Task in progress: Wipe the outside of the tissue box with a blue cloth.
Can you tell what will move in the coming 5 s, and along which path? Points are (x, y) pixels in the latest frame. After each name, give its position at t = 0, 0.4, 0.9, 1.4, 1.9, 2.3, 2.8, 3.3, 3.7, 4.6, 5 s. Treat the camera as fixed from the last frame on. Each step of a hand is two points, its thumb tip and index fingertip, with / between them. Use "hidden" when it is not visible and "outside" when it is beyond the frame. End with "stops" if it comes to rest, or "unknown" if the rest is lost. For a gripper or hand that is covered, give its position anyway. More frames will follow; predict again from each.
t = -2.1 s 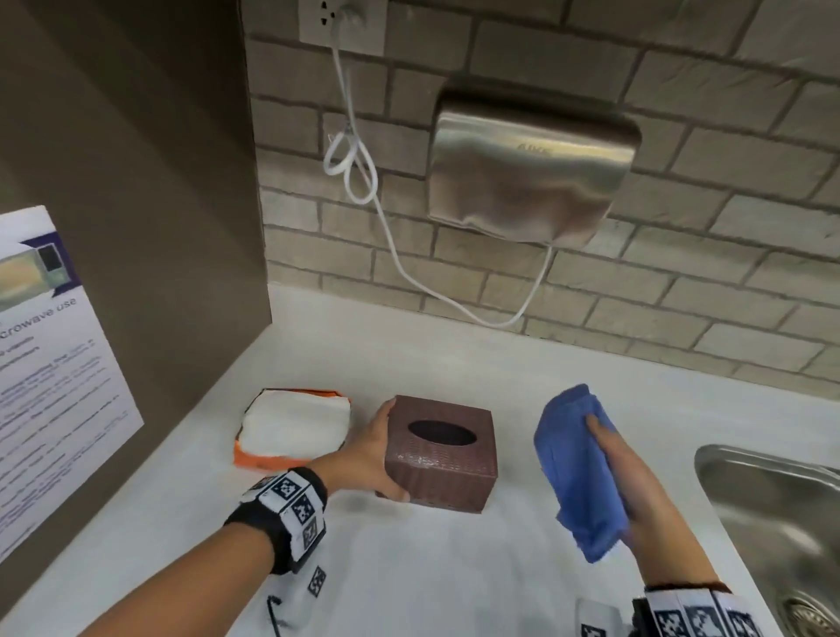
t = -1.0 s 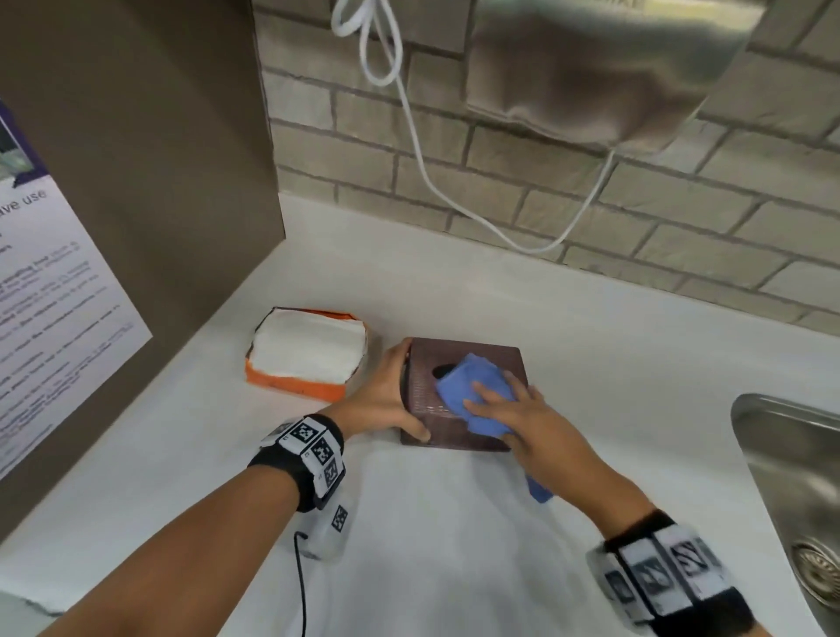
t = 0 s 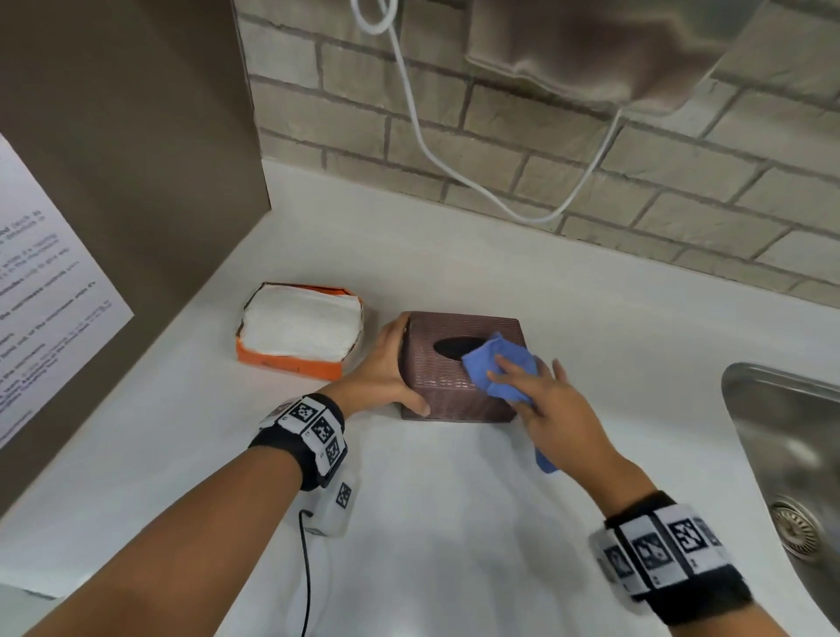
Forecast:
blue cloth: (503, 370) (499, 370) (543, 376) (457, 336) (474, 338) (517, 365) (441, 345) (430, 351) (474, 371) (492, 356) (495, 349)
left hand: (427, 409)/(403, 317) (424, 407)/(405, 315) (426, 408)/(409, 315) (431, 407)/(420, 319) (429, 409)/(415, 314) (427, 408)/(415, 314) (428, 404)/(421, 325) (427, 408)/(440, 339) (425, 410)/(410, 317) stops
right hand: (512, 399)/(483, 371) (522, 397)/(487, 368) (543, 344)/(530, 336) (442, 364)/(448, 332) (462, 363)/(462, 334) (530, 330)/(508, 337) (429, 347)/(415, 323) (436, 357)/(410, 343) (487, 410)/(456, 374) (484, 335)/(475, 326) (484, 334)/(470, 317)

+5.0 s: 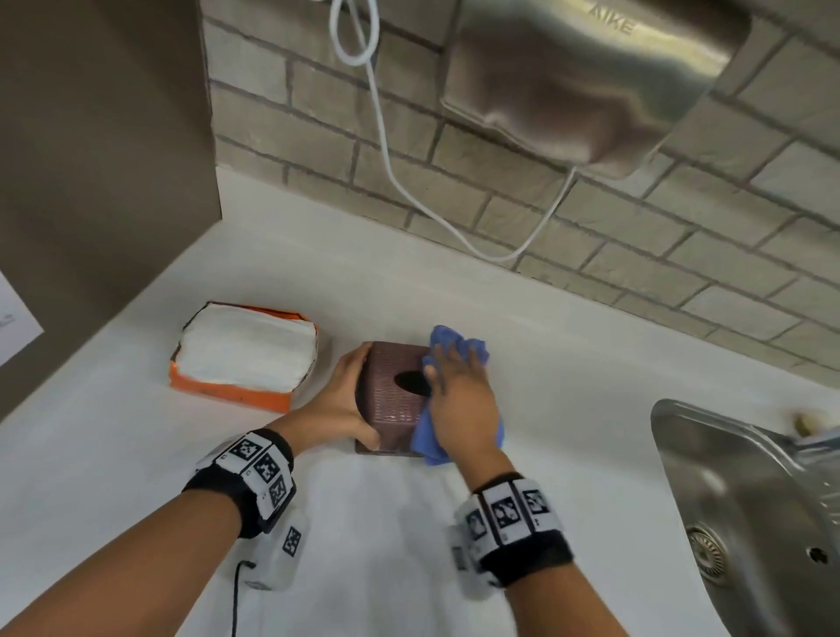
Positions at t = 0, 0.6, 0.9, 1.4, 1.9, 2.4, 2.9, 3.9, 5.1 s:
brown tissue box: (409, 398) (430, 404) (423, 403) (434, 405) (428, 397) stops
blue cloth: (451, 384) (409, 383) (494, 452) (504, 480) (515, 454) (452, 413) (481, 411) (413, 359) (500, 421)
left hand: (382, 444)/(371, 345) (384, 449)/(375, 346) (379, 447)/(381, 347) (400, 406)/(400, 359) (397, 433)/(380, 339) (393, 436)/(384, 351) (399, 434)/(384, 343) stops
right hand: (442, 369)/(429, 350) (381, 393)/(379, 360) (514, 396)/(495, 399) (537, 420)/(497, 435) (541, 391)/(507, 397) (454, 412)/(438, 387) (477, 409)/(466, 381) (395, 369)/(390, 346) (500, 386)/(490, 365)

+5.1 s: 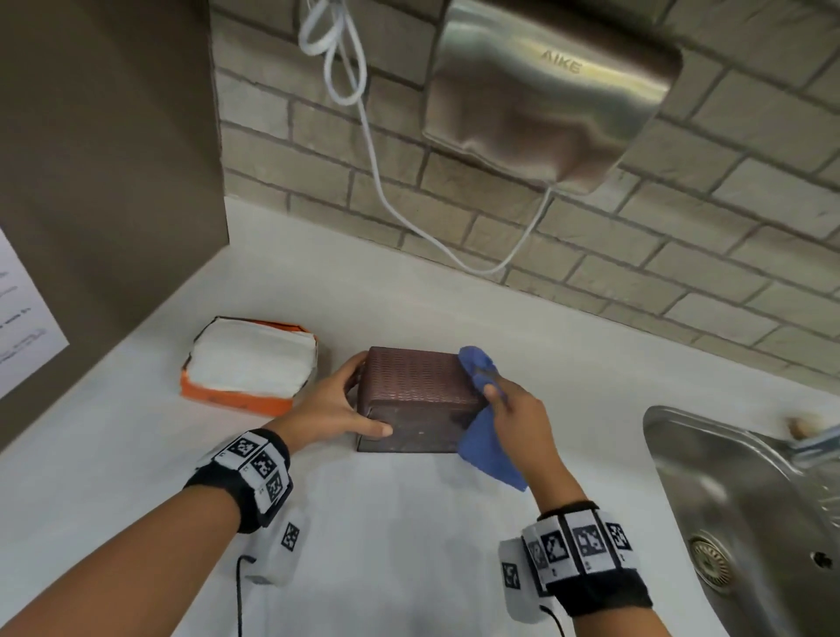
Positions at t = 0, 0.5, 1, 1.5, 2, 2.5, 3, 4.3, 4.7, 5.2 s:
brown tissue box: (417, 399) (415, 400) (433, 395) (414, 399) (437, 405) (419, 396) (400, 412) (399, 405) stops
blue cloth: (488, 420) (472, 409) (384, 395) (543, 444) (426, 523) (482, 472) (405, 382) (391, 348) (384, 347) (399, 350)
left hand: (389, 435)/(377, 351) (387, 437)/(377, 354) (394, 430)/(391, 389) (383, 440)/(366, 359) (380, 460)/(396, 396) (404, 430)/(395, 335) (392, 438)/(387, 357) (397, 435)/(387, 360) (392, 435)/(388, 368) (393, 436)/(382, 354)
right hand: (488, 387)/(478, 369) (476, 396)/(463, 375) (384, 419)/(368, 389) (587, 429)/(555, 436) (448, 470)/(433, 426) (464, 446)/(492, 369) (425, 357)/(410, 345) (381, 377)/(381, 352) (376, 367)/(377, 353) (381, 382)/(390, 358)

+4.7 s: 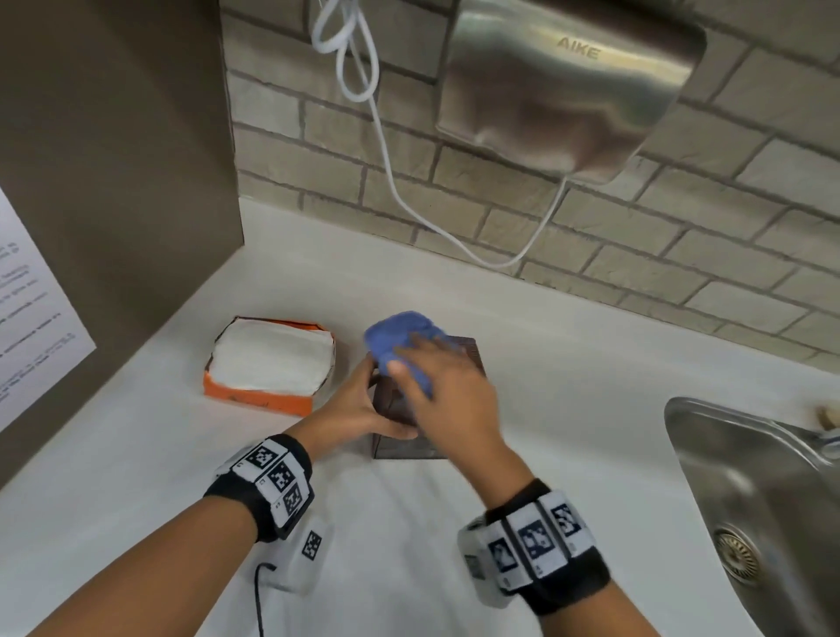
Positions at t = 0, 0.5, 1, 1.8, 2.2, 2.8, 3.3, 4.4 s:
brown tissue box: (420, 401) (416, 401) (421, 396) (403, 376) (436, 389) (449, 397) (440, 412) (424, 415)
blue cloth: (403, 344) (418, 346) (447, 348) (527, 446) (483, 497) (522, 469) (391, 369) (477, 386)
left hand: (412, 431)/(406, 364) (413, 432)/(399, 350) (416, 433)/(402, 352) (395, 415)/(387, 363) (408, 430)/(412, 383) (410, 411)/(406, 324) (393, 451)/(398, 387) (406, 454)/(393, 371)
right hand: (396, 364)/(396, 350) (401, 379)/(409, 354) (445, 360)/(438, 359) (585, 427)/(532, 398) (468, 458)/(465, 406) (494, 432)/(508, 371) (381, 403)/(390, 362) (475, 390)/(463, 383)

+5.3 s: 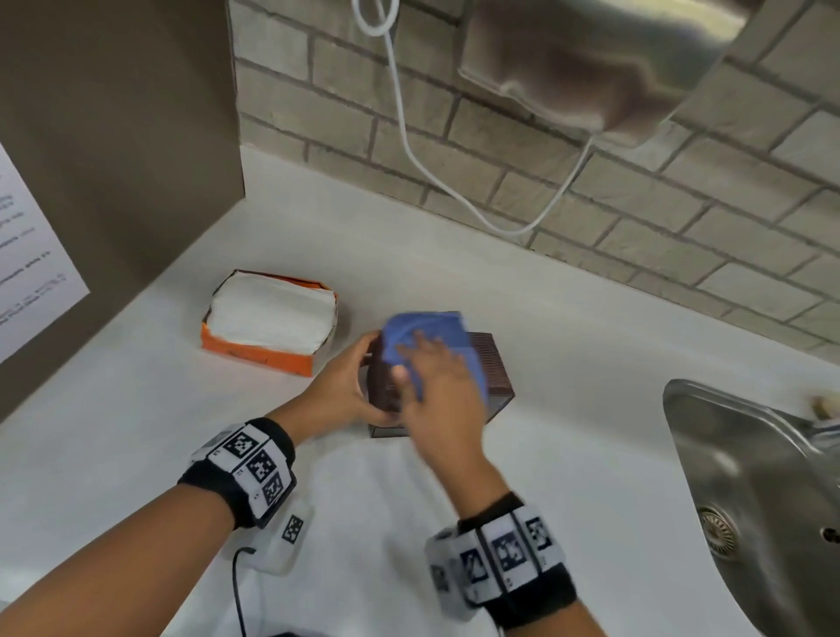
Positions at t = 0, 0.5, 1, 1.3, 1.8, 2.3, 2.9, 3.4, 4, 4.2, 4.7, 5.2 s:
brown tissue box: (440, 384) (430, 381) (449, 371) (450, 369) (426, 366) (419, 368) (416, 367) (440, 372) (400, 350) (395, 356) (407, 359) (414, 363)
blue cloth: (428, 347) (540, 391) (473, 473) (502, 463) (538, 365) (463, 336) (457, 324) (420, 323) (575, 406) (559, 403) (518, 324) (466, 336)
left hand: (406, 416)/(400, 341) (398, 420)/(385, 334) (393, 423)/(402, 367) (381, 415)/(381, 309) (412, 395)/(397, 298) (423, 398)/(403, 308) (424, 396)/(403, 309) (404, 379)/(406, 352) (350, 387)/(372, 333) (326, 392)/(357, 348) (390, 388)/(377, 300) (416, 397)/(405, 304)
right hand: (401, 367)/(398, 345) (582, 374)/(543, 362) (487, 422)/(466, 386) (471, 433)/(486, 355) (525, 354)/(556, 321) (452, 332)/(458, 306) (441, 336)/(451, 308) (383, 351)/(392, 318) (633, 396)/(581, 370) (620, 388)/(567, 364) (544, 290)/(517, 281) (459, 319)/(467, 293)

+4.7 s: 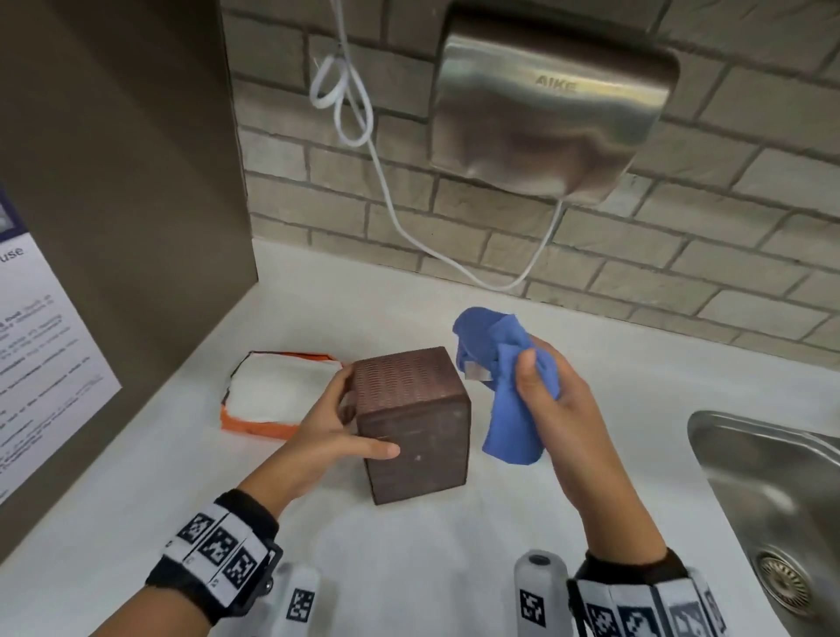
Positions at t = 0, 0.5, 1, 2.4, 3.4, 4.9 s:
brown tissue box: (412, 422) (419, 425) (421, 430) (420, 450) (419, 462) (413, 461)
blue cloth: (505, 381) (466, 394) (478, 399) (483, 453) (430, 419) (443, 432)
left hand: (397, 453)/(379, 368) (424, 460)/(406, 368) (404, 457)/(398, 372) (392, 407)/(393, 419) (383, 411)/(384, 444) (389, 415)/(390, 450)
right hand: (523, 347)/(500, 340) (457, 378)/(463, 351) (474, 376)/(461, 373) (469, 443)/(475, 405) (412, 413)/(409, 388) (414, 464)/(425, 421)

